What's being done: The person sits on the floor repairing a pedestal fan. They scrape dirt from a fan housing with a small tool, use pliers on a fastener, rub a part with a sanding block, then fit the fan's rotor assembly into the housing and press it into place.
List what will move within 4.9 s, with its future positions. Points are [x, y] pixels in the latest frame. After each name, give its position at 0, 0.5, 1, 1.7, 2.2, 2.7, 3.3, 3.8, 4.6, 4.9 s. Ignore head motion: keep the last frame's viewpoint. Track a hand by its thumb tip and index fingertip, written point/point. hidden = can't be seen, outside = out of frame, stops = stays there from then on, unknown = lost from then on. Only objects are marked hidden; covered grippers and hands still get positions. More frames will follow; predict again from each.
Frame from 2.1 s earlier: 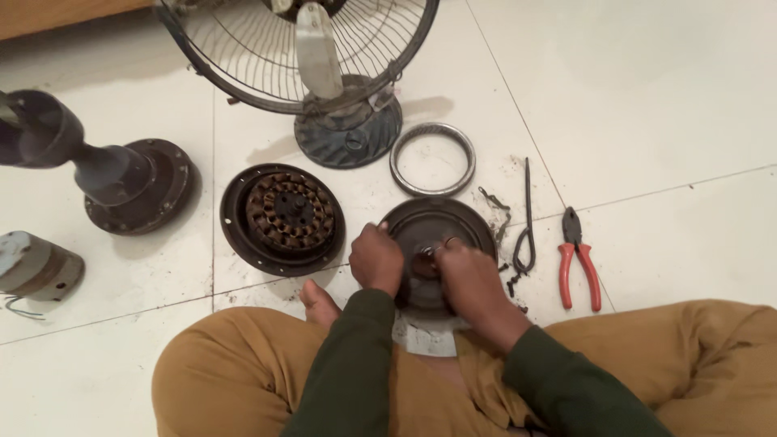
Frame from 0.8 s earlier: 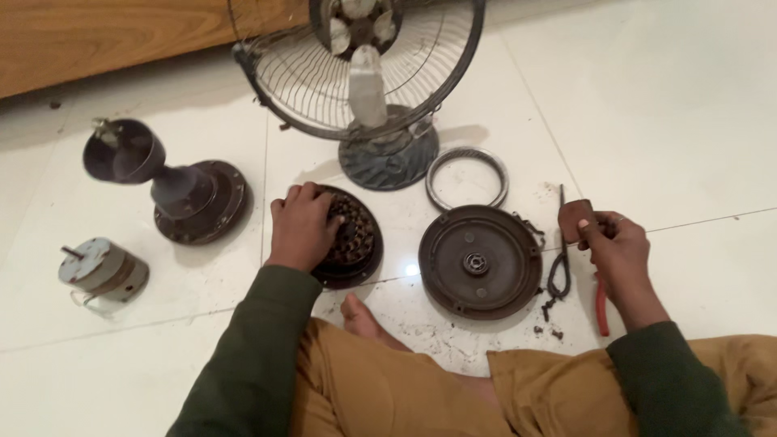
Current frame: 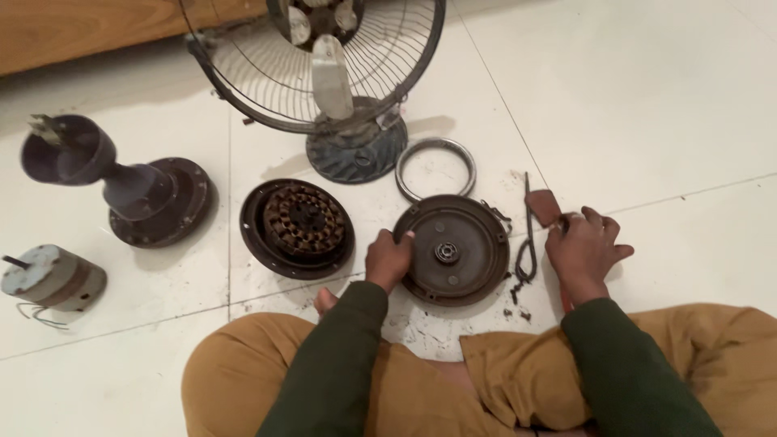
dark round motor cover with center bearing: [449, 250] [413, 250] [451, 248] [484, 219] [482, 202] [440, 212] [415, 190] [447, 182] stops
round motor housing with copper coils: [296, 228] [296, 228] [296, 228] [296, 228] [296, 228] [296, 228] [296, 228] [296, 228] [298, 228] [317, 237]
reddish-brown sandpaper piece: [543, 206] [588, 191] stops
black iron scissors: [528, 239] [538, 244] [549, 250] [557, 244] stops
left hand: [412, 231]/[396, 242] [361, 237]/[362, 246] [404, 232]/[399, 241] [428, 210]/[426, 223] [431, 207]/[424, 207] [395, 238]/[395, 243] [426, 223]/[415, 225] [476, 224]/[455, 221] [257, 181]/[265, 203] [276, 194]/[277, 211]
right hand: [551, 227]/[560, 214] [498, 234]/[490, 207] [548, 237]/[542, 211] [706, 338]/[743, 331] [708, 343]/[744, 333] [711, 343]/[742, 332] [711, 333]/[741, 322] [692, 325]/[720, 309] [600, 300]/[605, 278] [745, 185]/[698, 181]

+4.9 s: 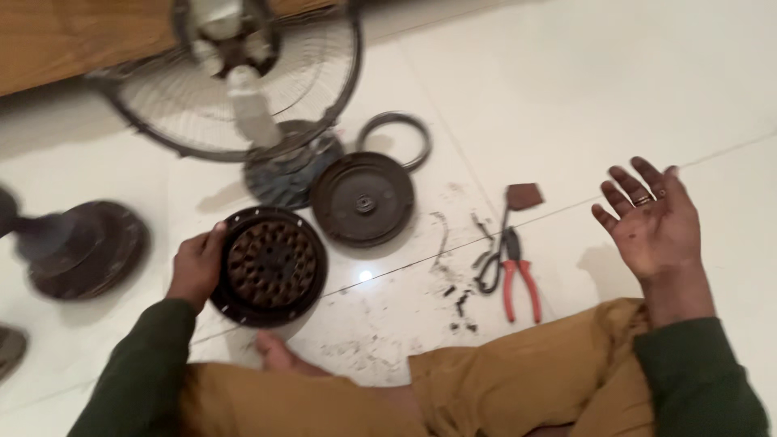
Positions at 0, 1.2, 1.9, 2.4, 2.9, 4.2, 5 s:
round motor housing with copper coils: [267, 266] [304, 292] [345, 293] [363, 299] [375, 298] [377, 303] [385, 305]
left hand: [222, 225]/[228, 242] [260, 243]/[266, 263] [305, 242]/[304, 260] [331, 248]/[332, 268] [349, 239]/[352, 250] [352, 246]/[352, 263] [360, 249]/[358, 269]
right hand: [666, 177]/[627, 176] [651, 289]/[636, 290] [620, 366]/[621, 314] [410, 321]/[408, 266] [410, 303]/[425, 264] [376, 357]/[376, 256] [392, 358]/[386, 256]

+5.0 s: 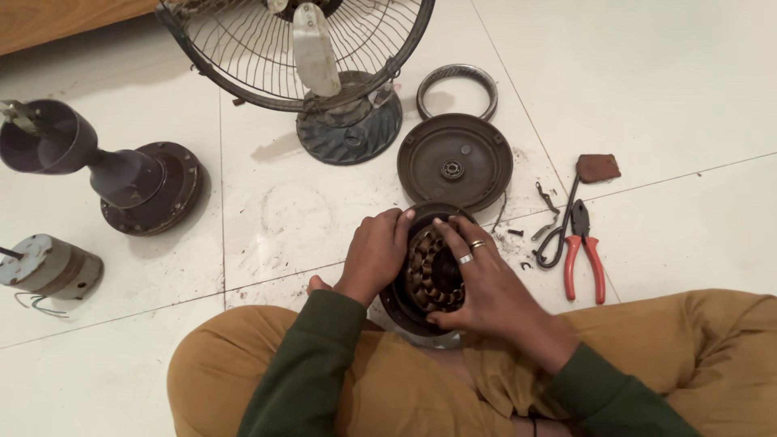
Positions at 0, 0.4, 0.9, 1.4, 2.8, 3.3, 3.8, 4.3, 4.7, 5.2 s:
round motor housing with copper coils: [431, 269] [435, 272] [438, 275] [433, 274] [448, 258] [456, 255] [458, 250] [452, 254] [458, 247] [461, 248]
left hand: [409, 211]/[403, 232] [414, 214]/[406, 234] [419, 219]/[408, 242] [410, 214]/[402, 241] [407, 204]/[409, 228] [401, 223]/[401, 219] [417, 225]/[415, 221] [387, 236]/[414, 240] [402, 229]/[405, 233] [400, 232]/[387, 221]
right hand: [433, 322]/[437, 220] [447, 328]/[440, 225] [447, 331]/[422, 246] [425, 321]/[453, 218] [443, 299]/[470, 206] [452, 299]/[481, 199] [456, 289]/[491, 197] [467, 296]/[487, 190] [475, 269]/[505, 179] [473, 279]/[506, 187]

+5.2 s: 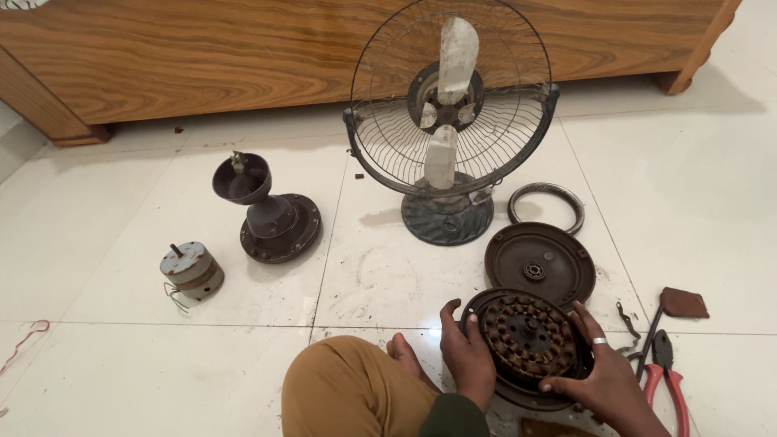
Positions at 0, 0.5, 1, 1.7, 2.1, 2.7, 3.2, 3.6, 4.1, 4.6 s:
left hand: [469, 315]/[457, 301] [466, 316]/[457, 305] [468, 317]/[463, 311] [469, 316]/[465, 311] [468, 316]/[463, 313] [469, 317]/[465, 312] [469, 315]/[462, 310] [479, 314]/[473, 305] [473, 311]/[480, 323] [490, 309]/[487, 343]
right hand: [533, 383]/[579, 298] [532, 374]/[574, 301] [554, 363]/[590, 298] [566, 355]/[615, 303] [540, 372]/[589, 297] [565, 355]/[600, 315] [548, 357]/[583, 311] [498, 392]/[523, 298] [580, 321]/[589, 315] [582, 311]/[568, 326]

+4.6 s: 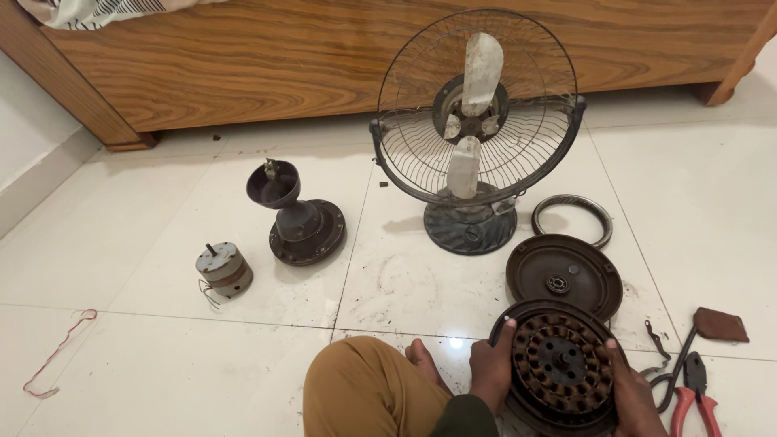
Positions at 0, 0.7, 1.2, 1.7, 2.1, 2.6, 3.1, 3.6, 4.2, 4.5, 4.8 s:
round motor housing with copper coils: [556, 367] [548, 359] [546, 352] [544, 350] [558, 349] [548, 342] [551, 346] [546, 348] stops
left hand: [511, 321]/[508, 356] [504, 308]/[493, 337] [501, 302]/[496, 331] [503, 298]/[490, 328] [513, 301]/[505, 331] [507, 291]/[499, 319] [508, 299]/[504, 327] [502, 304]/[500, 331] stops
right hand: [609, 328]/[595, 344] [599, 333]/[583, 348] [598, 329]/[580, 341] [597, 320]/[582, 344] [610, 325]/[590, 332] [605, 320]/[588, 338] [606, 326]/[586, 337] [601, 329]/[581, 336] stops

